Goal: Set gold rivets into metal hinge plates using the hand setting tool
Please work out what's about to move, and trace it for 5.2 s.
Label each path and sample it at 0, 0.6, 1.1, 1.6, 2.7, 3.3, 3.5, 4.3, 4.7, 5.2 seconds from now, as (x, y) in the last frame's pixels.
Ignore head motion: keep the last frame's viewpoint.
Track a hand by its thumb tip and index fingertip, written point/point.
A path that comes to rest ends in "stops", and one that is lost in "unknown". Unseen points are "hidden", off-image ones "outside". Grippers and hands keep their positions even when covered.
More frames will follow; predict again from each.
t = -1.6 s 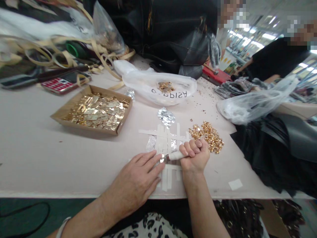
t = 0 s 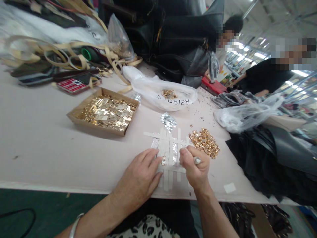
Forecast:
gold hinge plate: (162, 161) (168, 157) (169, 126) hidden hidden hidden hidden hidden hidden hidden
gold hinge plate: hidden hidden hidden hidden (99, 113) (127, 128) (146, 137) (160, 149) (164, 150) (162, 154)
small gold rivet: hidden hidden hidden hidden hidden hidden (187, 129) (162, 149) (165, 149) hidden
left hand: (159, 170)/(163, 161) (163, 160)/(168, 160) (172, 119)/(168, 124) (157, 97)/(153, 96) (98, 117)/(98, 121) (127, 121)/(129, 128) (149, 137)/(148, 138) (157, 153)/(161, 149) (158, 156)/(165, 151) (151, 165)/(164, 157)
right hand: (180, 151)/(184, 167) (176, 163)/(180, 163) (178, 162)/(180, 163) (195, 142)/(192, 141) (189, 128)/(187, 128) (191, 127)/(189, 132) (189, 130)/(186, 134) (166, 152)/(161, 155) (167, 153)/(166, 148) (165, 159)/(164, 158)

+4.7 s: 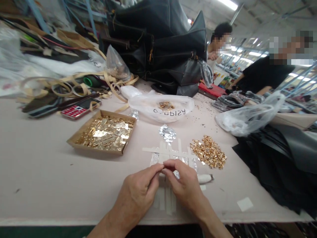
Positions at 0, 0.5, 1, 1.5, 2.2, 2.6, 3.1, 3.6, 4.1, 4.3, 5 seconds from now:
tape-wrapped hand setting tool: (197, 179) (197, 179) (197, 179) (197, 179) (197, 179) (197, 179) (197, 179) (197, 179) (197, 179) (197, 179) (200, 163)
gold hinge plate: (162, 167) (162, 170) (160, 172) (161, 172) (160, 172) (161, 172) (161, 171) (160, 172) (160, 174) (161, 172) (162, 172)
thin silver washer: hidden hidden hidden hidden (169, 136) (174, 139) (175, 143) (164, 155) hidden hidden hidden
left hand: (157, 175)/(164, 167) (151, 184)/(164, 174) (151, 186)/(164, 177) (149, 187)/(163, 177) (151, 185)/(164, 177) (153, 184)/(165, 177) stops
right hand: (166, 170)/(164, 165) (166, 176)/(164, 175) (172, 141)/(170, 140) (174, 141)/(171, 143) (171, 141)/(169, 136) (174, 145)/(174, 138) (175, 146)/(174, 141) (169, 161)/(163, 154) (163, 170)/(153, 172) (164, 168)/(154, 169) (213, 154)/(208, 150)

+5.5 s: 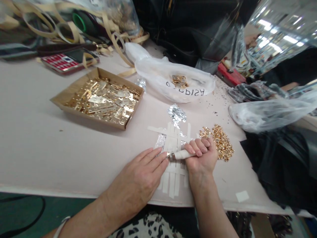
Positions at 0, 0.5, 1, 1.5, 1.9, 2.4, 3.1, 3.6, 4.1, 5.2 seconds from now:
tape-wrapped hand setting tool: (189, 153) (189, 152) (191, 152) (185, 158) (189, 154) (187, 156) (204, 159) (215, 171) (197, 163) (197, 163)
gold hinge plate: (168, 155) (167, 158) (167, 155) (167, 156) (167, 158) (167, 157) (171, 160) (174, 163) (172, 165) (171, 164)
left hand: (160, 171)/(170, 163) (159, 173)/(169, 165) (160, 170)/(170, 164) (162, 174)/(171, 163) (160, 172)/(170, 165) (161, 173)/(171, 164) (160, 161)/(172, 157) (177, 179)/(173, 176) (169, 184)/(176, 173) (171, 185)/(175, 173)
right hand: (210, 132)/(208, 150) (209, 134)/(208, 151) (214, 135)/(209, 155) (183, 148)/(185, 169) (196, 136)/(197, 158) (187, 140)/(190, 163) (207, 141)/(207, 164) (228, 155)/(223, 176) (219, 149)/(217, 164) (218, 148)/(216, 166)

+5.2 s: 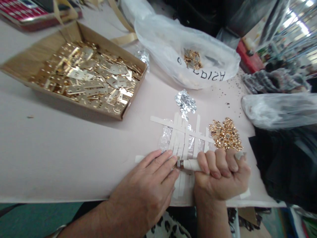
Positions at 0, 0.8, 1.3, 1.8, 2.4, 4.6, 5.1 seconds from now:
tape-wrapped hand setting tool: (208, 164) (217, 180) (214, 167) (211, 163) stops
gold hinge plate: (177, 163) (175, 168) (174, 158) (218, 85) hidden hidden hidden
left hand: (175, 187)/(180, 173) (167, 182)/(172, 179) (173, 161)/(175, 156) (223, 88)/(215, 91) (59, 75)/(56, 83) unknown
right hand: (242, 154)/(234, 173) (225, 164)/(220, 190) (203, 165)/(204, 160) (220, 149)/(217, 151) (216, 147)/(211, 147) (221, 150)/(221, 151) (204, 159)/(199, 163)

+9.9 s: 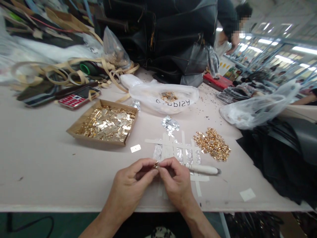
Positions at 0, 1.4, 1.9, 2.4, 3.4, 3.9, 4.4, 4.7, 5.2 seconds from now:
tape-wrapped hand setting tool: (202, 169) (202, 169) (202, 169) (202, 169) (202, 169) (202, 169) (208, 155) (187, 156) (187, 156)
gold hinge plate: (156, 165) (163, 162) (163, 159) (163, 156) (161, 164) (163, 163) (165, 161) stops
thin silver washer: hidden (175, 141) (171, 146) (165, 153) (161, 157) hidden hidden hidden hidden
left hand: (155, 171)/(157, 167) (158, 172)/(168, 166) unknown
right hand: (160, 168)/(159, 168) (177, 141)/(176, 144) (166, 156)/(163, 158) (169, 160)/(166, 159) (167, 160)/(161, 159) (182, 157)/(179, 152) (219, 147)/(214, 143) (204, 134)/(202, 148) (201, 133)/(198, 142)

